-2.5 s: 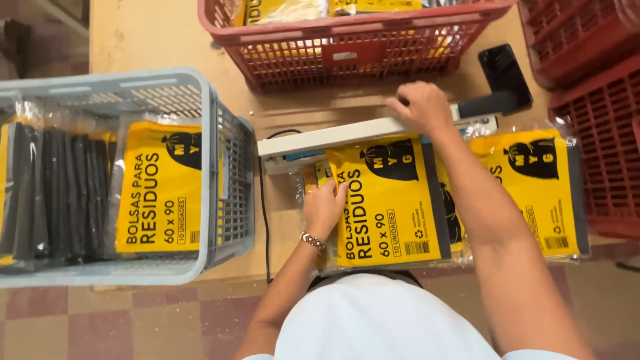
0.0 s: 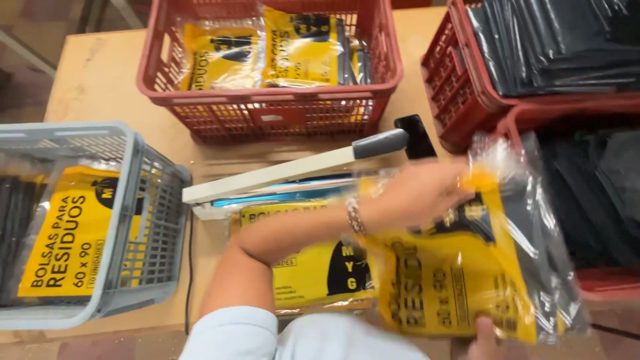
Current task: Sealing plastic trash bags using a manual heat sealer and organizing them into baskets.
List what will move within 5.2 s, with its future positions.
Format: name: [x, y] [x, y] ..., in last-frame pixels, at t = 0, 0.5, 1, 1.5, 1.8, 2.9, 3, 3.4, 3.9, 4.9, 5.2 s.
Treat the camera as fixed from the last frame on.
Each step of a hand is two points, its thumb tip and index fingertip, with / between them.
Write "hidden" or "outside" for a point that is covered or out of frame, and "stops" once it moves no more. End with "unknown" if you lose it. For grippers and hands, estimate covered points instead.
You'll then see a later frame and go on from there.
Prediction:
white heat sealer lever with dark grip: [298, 167] [298, 167] [298, 167] [298, 167] [298, 167] [298, 167] [298, 167] [298, 167] [298, 167] [298, 182] [299, 181]
stack of yellow trash bag packs: [465, 255] [257, 7] [211, 69] stops
yellow 60x90 trash bag pack: [72, 235] [72, 235] [72, 235] [72, 235] [79, 227] [10, 328] [129, 346] [296, 266] [300, 253] [288, 251] [289, 246]
right hand: [454, 307]/[468, 290] [250, 74]/[261, 79] [210, 200]/[212, 189] [278, 242]/[274, 242] [278, 252]/[275, 252] [257, 232]/[263, 187] [283, 225]/[284, 190] [332, 239]/[338, 223] [344, 187]/[352, 192] [298, 167]/[322, 173] [298, 171]/[323, 175]

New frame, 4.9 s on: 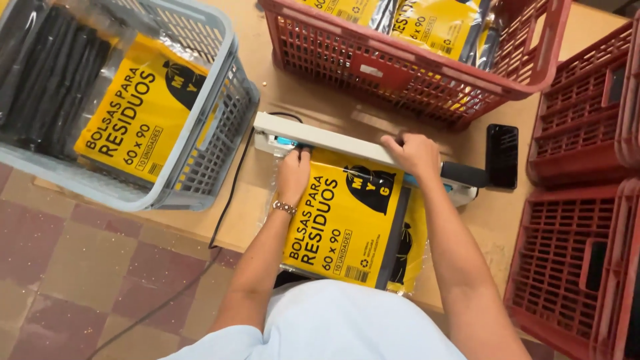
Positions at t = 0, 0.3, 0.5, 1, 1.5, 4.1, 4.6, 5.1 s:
white heat sealer lever with dark grip: [370, 151] [373, 150] [371, 151] [372, 150] [391, 142] [395, 137] stops
yellow 60x90 trash bag pack: [345, 220] [344, 219] [344, 220] [347, 218] [349, 210] hidden hidden [462, 256]
yellow 60x90 trash bag pack: hidden hidden hidden hidden hidden [66, 69] [188, 107] [145, 73]
left hand: [306, 152]/[308, 161] [319, 158]/[312, 166] [328, 166]/[318, 171] [333, 173]/[320, 178] [327, 175]/[324, 176] [156, 82]/[156, 86] [145, 36]/[131, 36] outside
right hand: [381, 138]/[399, 152] [380, 142]/[400, 154] [380, 143]/[400, 155] [380, 143]/[400, 156] [394, 152]/[405, 149] unknown

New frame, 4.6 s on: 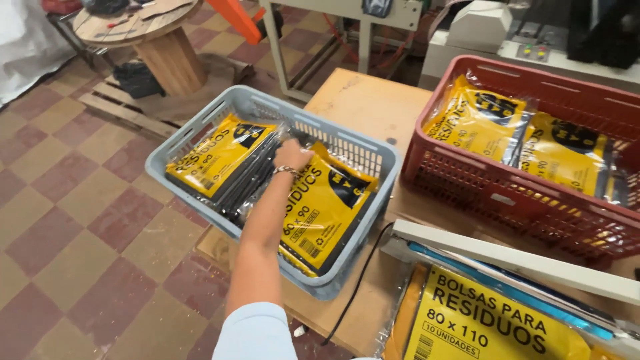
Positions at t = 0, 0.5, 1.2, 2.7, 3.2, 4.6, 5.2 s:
white heat sealer lever with dark grip: [530, 262] [530, 262] [530, 262] [497, 264] [495, 267] [521, 266] [537, 262]
yellow 60x90 trash bag pack: [325, 205] [319, 178] outside [468, 338] [471, 340] [477, 340] outside
left hand: [314, 153]/[301, 151] [308, 116]/[306, 125] [484, 327]/[489, 322] [426, 260]/[423, 263] [444, 269]/[430, 277] [455, 290]/[443, 291] [503, 302]/[504, 303]

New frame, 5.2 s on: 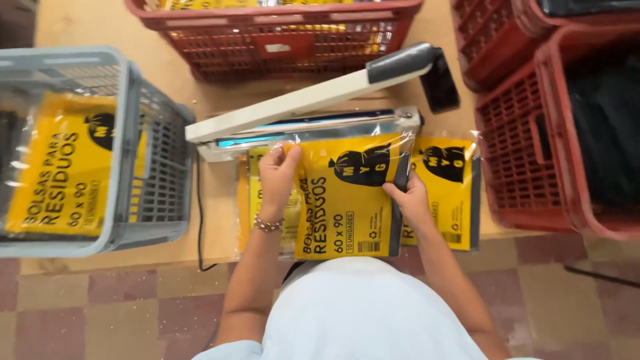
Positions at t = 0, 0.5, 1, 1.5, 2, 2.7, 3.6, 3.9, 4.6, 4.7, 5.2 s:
white heat sealer lever with dark grip: [312, 97] [312, 97] [312, 97] [312, 97] [312, 97] [312, 97] [312, 97] [312, 97] [312, 113] [309, 115] [307, 118]
yellow 60x90 trash bag pack: [352, 198] [432, 193] [435, 172] [444, 180] stops
yellow 60x90 trash bag pack: [62, 165] [62, 165] [62, 165] [113, 154] [104, 149] outside [317, 196] [313, 188] [311, 191] stops
left hand: [302, 149]/[304, 149] [312, 153]/[314, 154] [61, 144]/[69, 152] [36, 127]/[36, 134] [10, 128]/[18, 137] outside [253, 152]/[256, 154] [248, 147]/[251, 147] [246, 148]/[251, 149] [246, 150]/[251, 152] [265, 149]/[262, 160]
right hand: [379, 183]/[388, 176] [458, 184]/[482, 174] [434, 172]/[460, 162] [413, 178]/[424, 173] [379, 172]/[382, 166] [283, 172]/[278, 142] [357, 137]/[360, 139] [354, 122]/[361, 128] [299, 96]/[325, 105] [299, 100]/[326, 111] [304, 100]/[329, 112]

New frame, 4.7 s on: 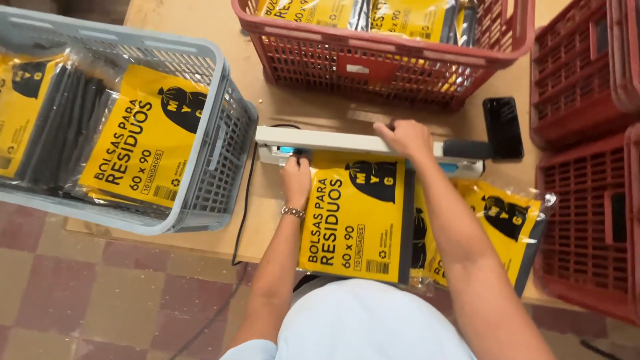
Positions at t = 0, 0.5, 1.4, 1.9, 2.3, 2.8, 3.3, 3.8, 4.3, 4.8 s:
white heat sealer lever with dark grip: [375, 143] [370, 145] [374, 146] [392, 134] stops
yellow 60x90 trash bag pack: [355, 215] [355, 217] [357, 218] [366, 221] [396, 230] [494, 233] [493, 246] stops
yellow 60x90 trash bag pack: [145, 138] [145, 138] [145, 138] [145, 138] [145, 138] [145, 138] [173, 135] [137, 55] [364, 219] [362, 221]
left hand: [302, 161]/[305, 164] [321, 165]/[314, 174] [339, 174]/[320, 182] [336, 184]/[328, 193] [356, 159]/[359, 161] [177, 117]/[176, 127] [114, 95]/[117, 103] [100, 140]/[105, 139] [303, 200]/[306, 204] [312, 170]/[310, 173]
right hand: [371, 128]/[392, 143] [373, 128]/[392, 143] [382, 125]/[395, 134] [412, 194]/[435, 179] [441, 220]/[464, 204] [511, 233]/[538, 230] [452, 209]/[463, 209] [325, 196]/[334, 156] [397, 227]/[408, 211] [416, 175]/[416, 183]

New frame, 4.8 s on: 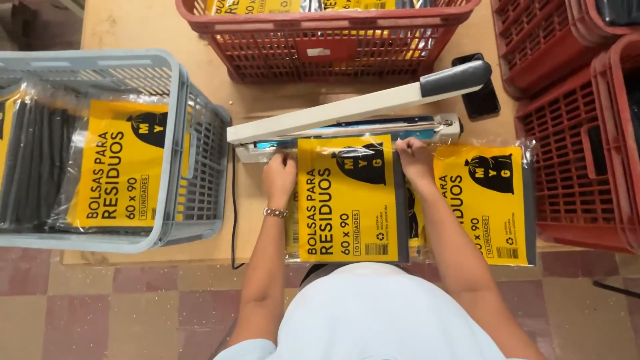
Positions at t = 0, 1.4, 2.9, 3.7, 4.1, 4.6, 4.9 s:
white heat sealer lever with dark grip: [360, 104] [345, 126] [353, 106] stops
yellow 60x90 trash bag pack: [352, 200] [349, 196] [373, 203] [468, 174] [449, 157] stops
yellow 60x90 trash bag pack: [120, 165] [120, 165] [120, 165] [120, 165] [133, 159] outside [74, 191]
left hand: [292, 158]/[292, 161] [310, 157]/[303, 166] [331, 177]/[327, 177] [89, 138]/[73, 144] [94, 119]/[96, 123] [15, 77]/[26, 82] [104, 176]/[89, 164]
right hand: [396, 144]/[398, 152] [347, 113]/[368, 124] [408, 195]/[423, 173] [468, 173]/[492, 165] [415, 160]/[426, 153] [341, 171]/[342, 153] [315, 161]/[319, 118]

